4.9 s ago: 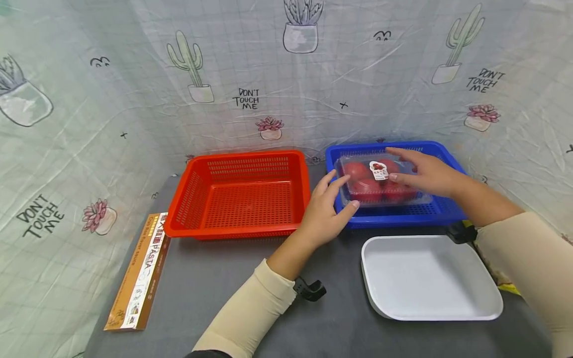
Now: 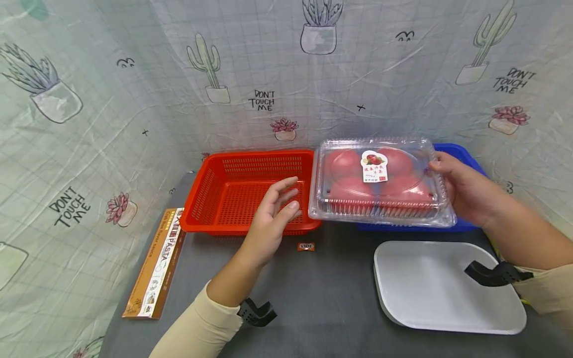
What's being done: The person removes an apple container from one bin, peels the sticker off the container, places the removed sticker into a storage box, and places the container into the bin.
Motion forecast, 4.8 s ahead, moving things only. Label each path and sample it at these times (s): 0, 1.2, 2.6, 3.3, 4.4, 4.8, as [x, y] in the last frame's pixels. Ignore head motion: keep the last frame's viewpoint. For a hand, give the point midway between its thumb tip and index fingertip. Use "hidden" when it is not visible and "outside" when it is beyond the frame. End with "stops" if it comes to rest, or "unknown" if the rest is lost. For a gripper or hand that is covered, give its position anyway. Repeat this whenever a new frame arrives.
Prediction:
clear plastic container of red apples: hidden [271, 265] [258, 305] [260, 305] [262, 312] [262, 312]
white fruit label sticker: hidden [267, 253] [254, 296] [255, 299] [254, 304] [254, 305]
left hand: [296, 192] [205, 255] [197, 298] [201, 298] [231, 301] [238, 307]

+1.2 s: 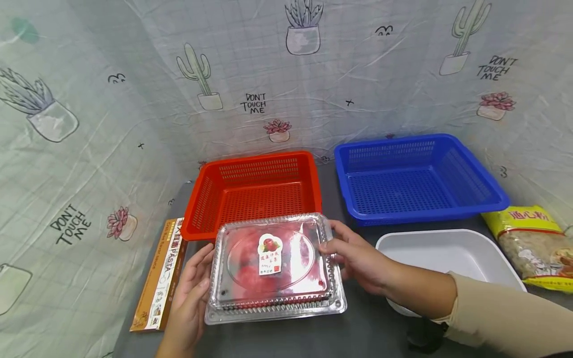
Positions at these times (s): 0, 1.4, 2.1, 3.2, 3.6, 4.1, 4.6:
clear plastic container of red apples: [274, 266] [264, 307] [266, 308] [268, 314] stops
white fruit label sticker: [269, 255] [259, 299] [261, 301] [260, 306] [260, 307] stops
left hand: [208, 262] [203, 305] [207, 305] [237, 305] [244, 311] stops
right hand: [318, 235] [301, 275] [304, 278] [258, 302] [256, 307] stops

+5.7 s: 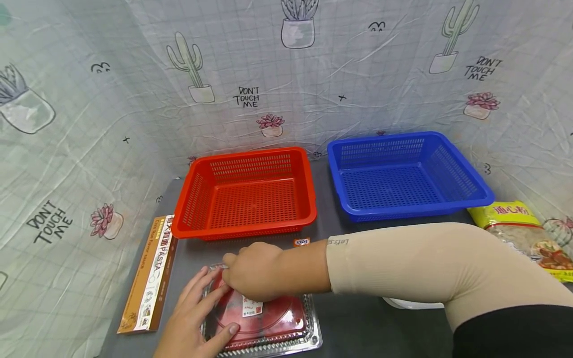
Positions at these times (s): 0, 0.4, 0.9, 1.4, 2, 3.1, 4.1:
white fruit label sticker: [252, 305] [251, 307] [271, 293] [293, 278] [383, 262] [428, 280] [425, 275]
left hand: [233, 307] [234, 308] [235, 308] [236, 307] [235, 308] [236, 307] [234, 293]
right hand: [236, 287] [235, 292] [239, 293] [290, 265] [386, 253] [420, 268] [386, 255]

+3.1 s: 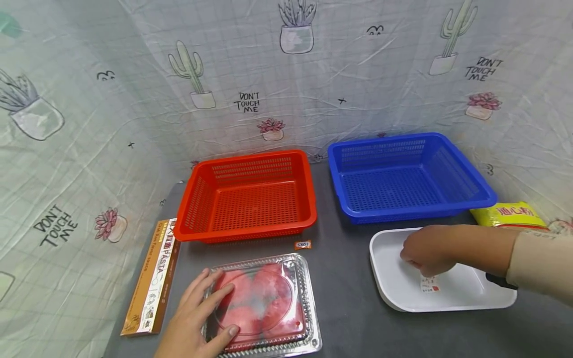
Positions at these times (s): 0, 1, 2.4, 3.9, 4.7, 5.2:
clear plastic container of red apples: [261, 305] [260, 306] [260, 306] [257, 314] [260, 293] [255, 215]
left hand: [236, 309] [234, 295] [182, 225] [191, 224] stops
right hand: [421, 270] [386, 258] [295, 259] [286, 280] [296, 246] [294, 174]

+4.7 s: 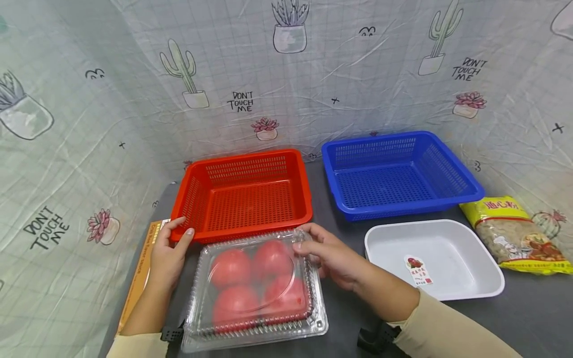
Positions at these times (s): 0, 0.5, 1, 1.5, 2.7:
clear plastic container of red apples: [255, 288] [249, 211] [238, 162] [232, 173] [230, 188]
right hand: [291, 242] [288, 170] [271, 130] [257, 145] [254, 163]

